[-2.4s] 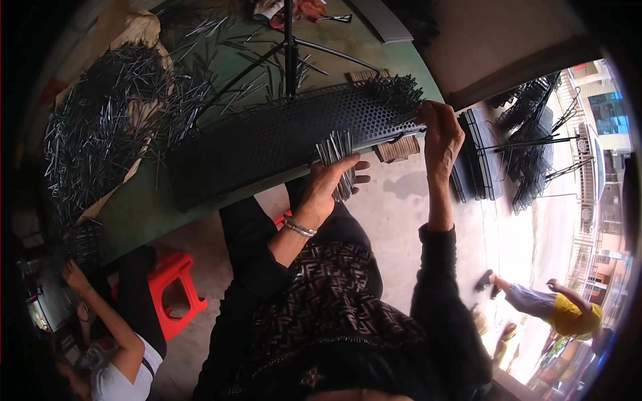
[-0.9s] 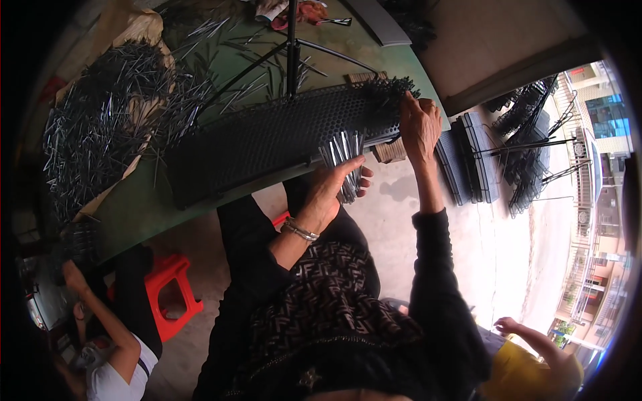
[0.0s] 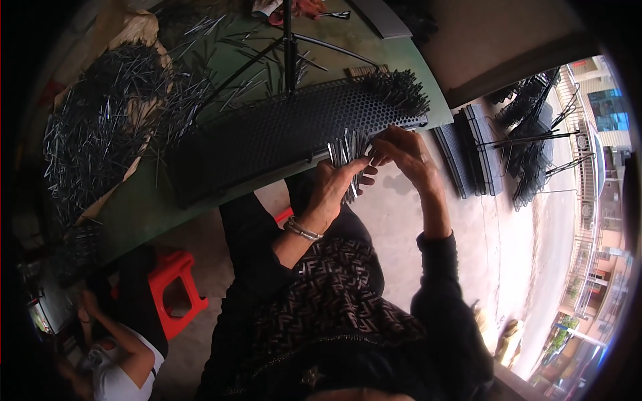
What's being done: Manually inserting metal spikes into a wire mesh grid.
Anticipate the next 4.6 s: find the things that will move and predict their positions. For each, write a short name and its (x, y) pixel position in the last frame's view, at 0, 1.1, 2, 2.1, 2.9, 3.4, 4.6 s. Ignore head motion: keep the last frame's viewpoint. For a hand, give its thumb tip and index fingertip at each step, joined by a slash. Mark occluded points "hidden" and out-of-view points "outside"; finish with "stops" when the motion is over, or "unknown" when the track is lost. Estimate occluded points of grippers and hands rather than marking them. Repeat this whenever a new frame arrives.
right hand: (379, 141)/(377, 145) (412, 102)/(416, 98) (423, 101)/(422, 100) (422, 96)/(420, 95) (377, 137)/(373, 136) (428, 101)/(428, 100) (413, 132)/(408, 132)

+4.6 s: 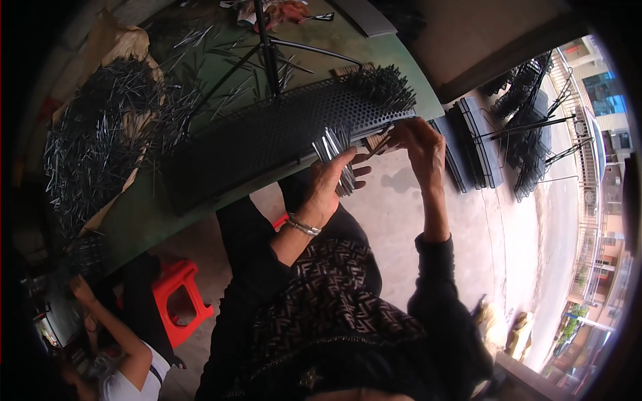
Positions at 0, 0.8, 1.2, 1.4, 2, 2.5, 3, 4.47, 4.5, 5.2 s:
bundle of thin metal spikes: (337, 157) (336, 158) (341, 158) (344, 157) (347, 159) (348, 159) (351, 163) (347, 157) (346, 157) (339, 156)
left hand: (354, 150)/(358, 150) (352, 152)/(352, 154) (358, 150)/(358, 154) (361, 150)/(361, 156) (365, 152)/(365, 158) (366, 153)/(366, 157) (370, 159)/(372, 158) (360, 147)/(364, 149) stops
right hand: (400, 126)/(395, 126) (420, 93)/(415, 87) (407, 99)/(405, 92) (402, 103)/(401, 94) (403, 100)/(403, 96) (396, 104)/(398, 94) (384, 139)/(380, 140) (404, 99)/(403, 95) (404, 99)/(405, 94) (362, 131)/(361, 137)

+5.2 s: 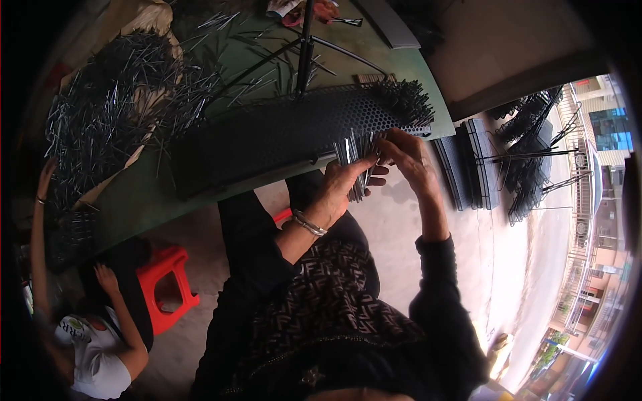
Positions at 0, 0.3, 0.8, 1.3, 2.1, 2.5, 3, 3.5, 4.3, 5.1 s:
bundle of thin metal spikes: (356, 161) (352, 158) (345, 153) (348, 157) (348, 155) (348, 150) (347, 148) (343, 149) (344, 151) (349, 157)
left hand: (376, 157)/(379, 158) (372, 152)/(373, 152) (361, 144)/(365, 146) (363, 149)/(367, 150) (364, 148)/(367, 152) (364, 143)/(366, 148) (363, 141)/(365, 144) (362, 143)/(364, 143) (358, 142)/(364, 143) (361, 151)/(367, 151)
right hand: (382, 141)/(380, 146) (379, 136)/(376, 139) (405, 95)/(402, 94) (403, 82)/(399, 79) (394, 80)/(391, 79) (384, 74)/(383, 75) (385, 79)/(384, 79) (368, 117)/(366, 114) (414, 93)/(410, 91) (411, 89)/(411, 87)

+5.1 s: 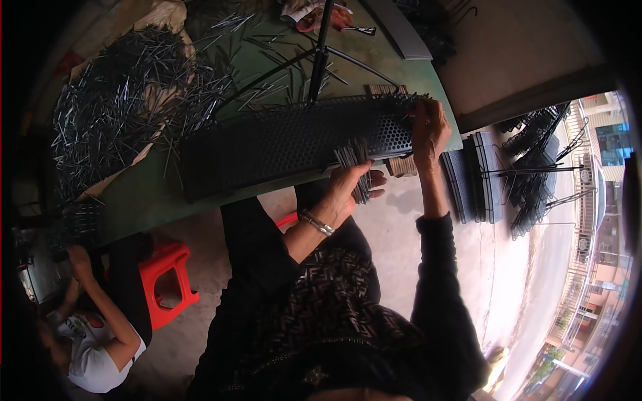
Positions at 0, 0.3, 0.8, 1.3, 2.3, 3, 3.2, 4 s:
right hand: (421, 103)/(421, 101) (420, 102)/(418, 100) (406, 103)/(404, 99) (409, 104)/(408, 100) (385, 141)/(382, 141) (434, 117)/(428, 115) (433, 114)/(430, 110) (415, 111)/(413, 103)

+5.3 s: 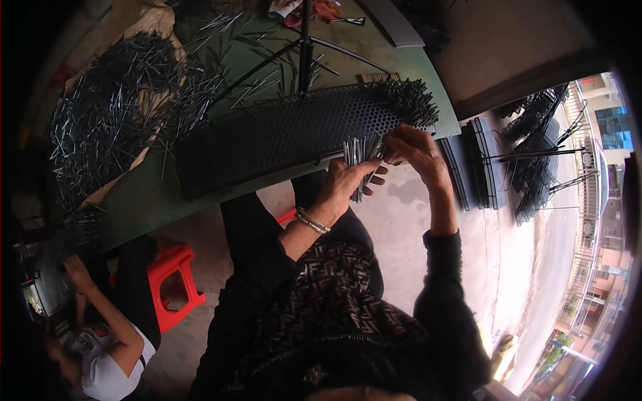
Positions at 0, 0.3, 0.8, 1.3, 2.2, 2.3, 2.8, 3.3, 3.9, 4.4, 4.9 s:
left hand: (378, 160)/(380, 161) (368, 147)/(372, 150) (369, 149)/(373, 153) (367, 149)/(373, 151) (368, 150)/(370, 154) (368, 149)/(371, 154) (373, 148)/(376, 155) (377, 156)/(378, 157) (362, 150)/(367, 151) (367, 150)/(371, 152) (374, 154)/(376, 157)
right hand: (392, 136)/(387, 141) (433, 115)/(430, 115) (436, 108)/(434, 108) (437, 106)/(434, 106) (416, 102)/(415, 102) (415, 107)/(412, 105) (416, 110)/(417, 104) (390, 140)/(389, 144) (442, 115)/(439, 115) (426, 118)/(426, 116) (424, 116)/(425, 115)

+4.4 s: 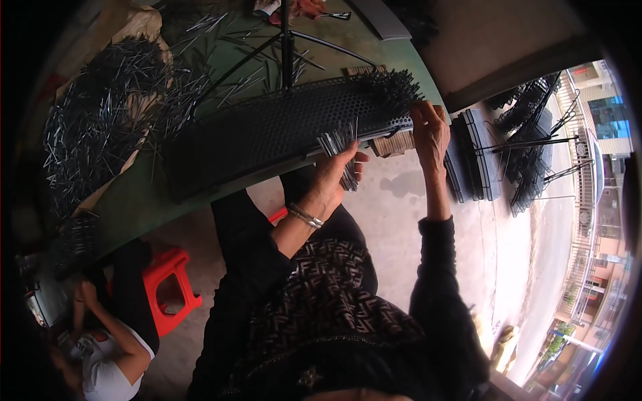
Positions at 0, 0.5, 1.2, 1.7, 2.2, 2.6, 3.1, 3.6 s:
right hand: (414, 108)/(415, 107) (412, 107)/(413, 106) (369, 133)/(368, 136) (368, 125)/(365, 128) (393, 79)/(390, 77) (385, 69)/(385, 69) (374, 68)/(375, 69) (367, 74)/(369, 70)

